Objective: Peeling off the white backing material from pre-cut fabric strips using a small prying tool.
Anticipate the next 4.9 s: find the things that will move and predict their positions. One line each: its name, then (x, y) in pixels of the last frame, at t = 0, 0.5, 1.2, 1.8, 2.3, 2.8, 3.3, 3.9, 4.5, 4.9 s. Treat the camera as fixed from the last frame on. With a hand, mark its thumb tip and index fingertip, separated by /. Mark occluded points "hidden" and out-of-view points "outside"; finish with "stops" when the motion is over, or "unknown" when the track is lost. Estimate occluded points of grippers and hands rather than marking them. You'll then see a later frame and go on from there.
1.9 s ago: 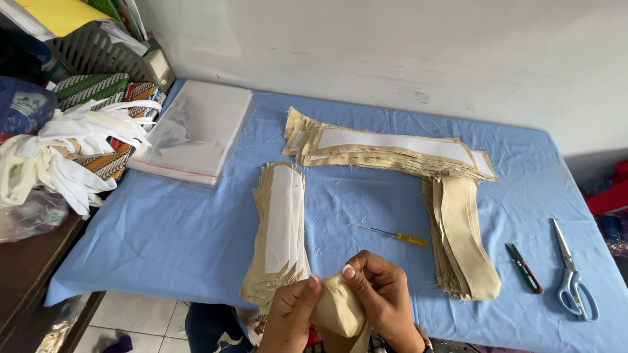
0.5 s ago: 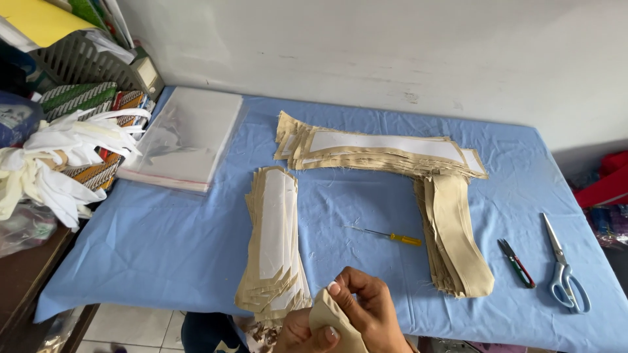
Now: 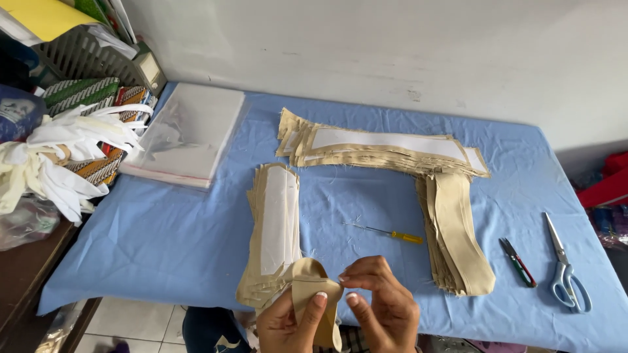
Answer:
beige fabric collar strip: (316, 299) (321, 291) (315, 328) (324, 329) (349, 298) (350, 308) (353, 330) (334, 327) (338, 346) (340, 331)
left hand: (324, 295)/(327, 285) (321, 294)/(289, 282) (292, 290)/(295, 290) (316, 303)/(304, 293) (277, 312)/(296, 304) (340, 331)/(322, 298) (347, 345)/(351, 288) (332, 307)/(333, 292) (324, 290)/(330, 309) (313, 303)/(307, 324)
right hand: (351, 294)/(340, 286) (353, 291)/(352, 293) (323, 310)/(325, 309) (336, 298)/(336, 305) (382, 263)/(406, 252) (365, 284)/(384, 277) (362, 300)/(360, 303) (358, 300)/(344, 293) (353, 335)/(347, 333) (349, 286)/(346, 301)

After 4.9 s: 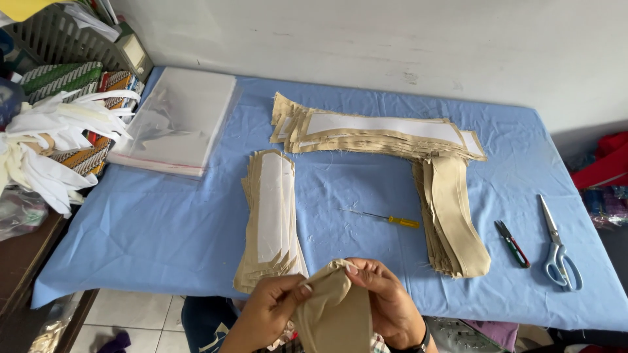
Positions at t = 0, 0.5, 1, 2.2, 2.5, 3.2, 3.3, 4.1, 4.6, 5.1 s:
beige fabric collar strip: (337, 314) (328, 305) (315, 313) (311, 297) (293, 292) (306, 292) (308, 295) (321, 308) (321, 310) (318, 304)
small yellow-handled screwdriver: (389, 219) (389, 219) (389, 219) (389, 219) (389, 219) (357, 274) (351, 285) (350, 290) hidden hidden
left hand: (309, 287)/(304, 308) (291, 260)/(305, 271) (296, 259)/(295, 285) (318, 282)/(310, 269) (280, 271)/(280, 258) (276, 266)/(292, 258) (282, 267)/(296, 256) (329, 290)/(325, 301) (327, 287)/(296, 322) (328, 289)/(296, 320)
right hand: (345, 269)/(343, 285) (337, 265)/(327, 281) (320, 282)/(327, 308) (326, 276)/(310, 281) (380, 224)/(386, 208) (379, 262)/(368, 253) (354, 289)/(347, 275) (340, 306)/(342, 308) (339, 308)/(346, 313) (334, 310)/(340, 315)

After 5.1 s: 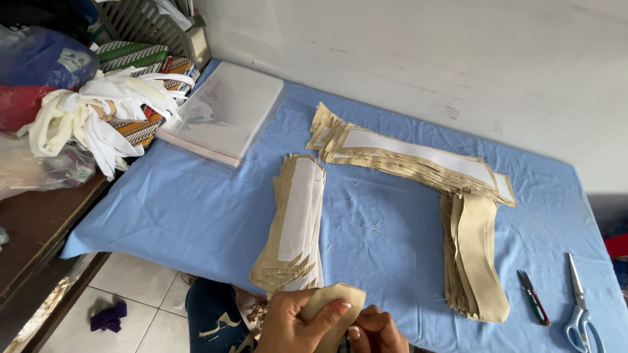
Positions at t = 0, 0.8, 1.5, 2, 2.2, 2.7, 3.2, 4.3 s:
left hand: (348, 301)/(312, 326) (348, 292)/(314, 321) (322, 276)/(332, 281) (348, 293)/(318, 312) (354, 298)/(320, 318) (346, 299)/(326, 306) (330, 288)/(340, 290) (363, 311)/(338, 324)
right hand: (350, 324)/(354, 330) (360, 317)/(360, 316) (357, 318)/(357, 316) (360, 321)/(359, 319) (360, 322)/(360, 322) (355, 320)/(352, 326) (356, 322)/(356, 322) (363, 331)/(352, 340)

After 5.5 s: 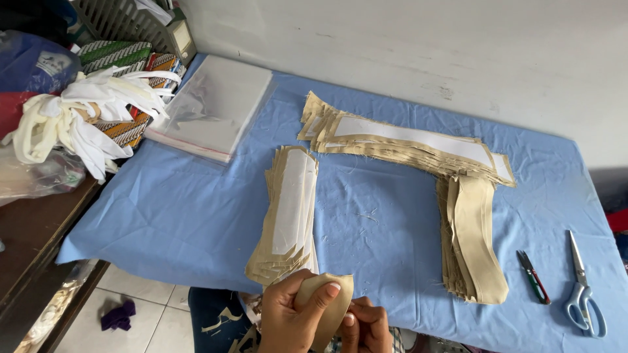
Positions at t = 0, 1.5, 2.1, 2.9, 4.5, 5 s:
beige fabric collar strip: (329, 312) (303, 322) (308, 320) (327, 243) (353, 303) (498, 234)
left hand: (336, 284)/(314, 311) (325, 279)/(324, 290) (329, 296)/(334, 280) (270, 279)/(266, 261) unknown
right hand: (349, 316)/(348, 320) (335, 283)/(334, 290) (346, 273)/(349, 282) (426, 233)/(429, 234) (357, 338)/(349, 339) (497, 236)/(496, 230)

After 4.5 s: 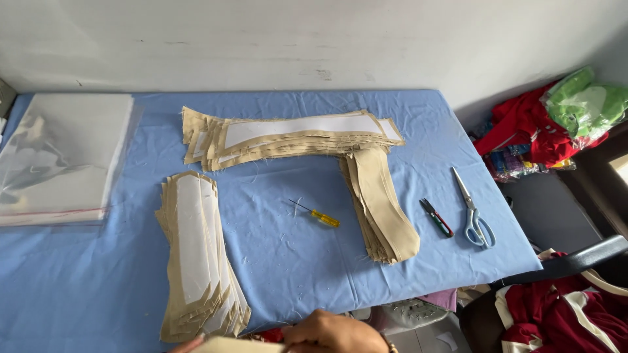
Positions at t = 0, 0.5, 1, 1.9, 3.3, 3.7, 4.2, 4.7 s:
beige fabric collar strip: (235, 346) (380, 199) (376, 195) (358, 214) stops
beige fabric collar strip with white backing: (192, 240) (192, 240) (192, 240) (192, 237) (215, 269) (220, 288) (225, 305) (226, 303)
right hand: outside (396, 192)/(395, 187) (390, 196)/(397, 183) (359, 223)/(367, 196) (266, 287)/(257, 290) (279, 299)/(268, 299) (292, 311)/(305, 310) (297, 310)/(298, 318)

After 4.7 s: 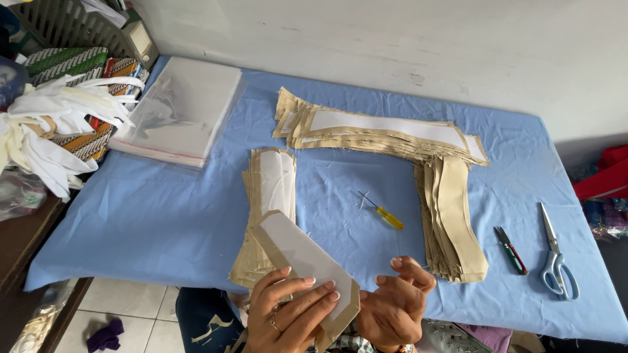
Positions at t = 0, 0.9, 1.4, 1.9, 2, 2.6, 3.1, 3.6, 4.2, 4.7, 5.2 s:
beige fabric collar strip with white backing: (304, 265) (300, 266) (293, 274) (290, 274) (290, 274) (323, 312) (315, 311) (318, 312) (322, 304) (323, 305) (317, 296)
left hand: (315, 298)/(336, 295) (315, 305)/(340, 293) (319, 281)/(319, 287) (317, 285)/(322, 277) (320, 285)/(323, 276) (300, 298)/(316, 288) (297, 295)/(294, 319) (305, 275)/(302, 304) (306, 281)/(321, 294) (315, 288)/(312, 314) (307, 281)/(313, 262)
right hand: (363, 292)/(361, 300) (350, 304)/(353, 287) (329, 298)/(348, 273) (328, 293)/(337, 261) (332, 282)/(339, 264) (339, 284)/(335, 292) (330, 266)/(345, 294) (330, 267)/(338, 293) (339, 253)/(344, 283) (322, 250)/(340, 283) (318, 255)/(318, 255)

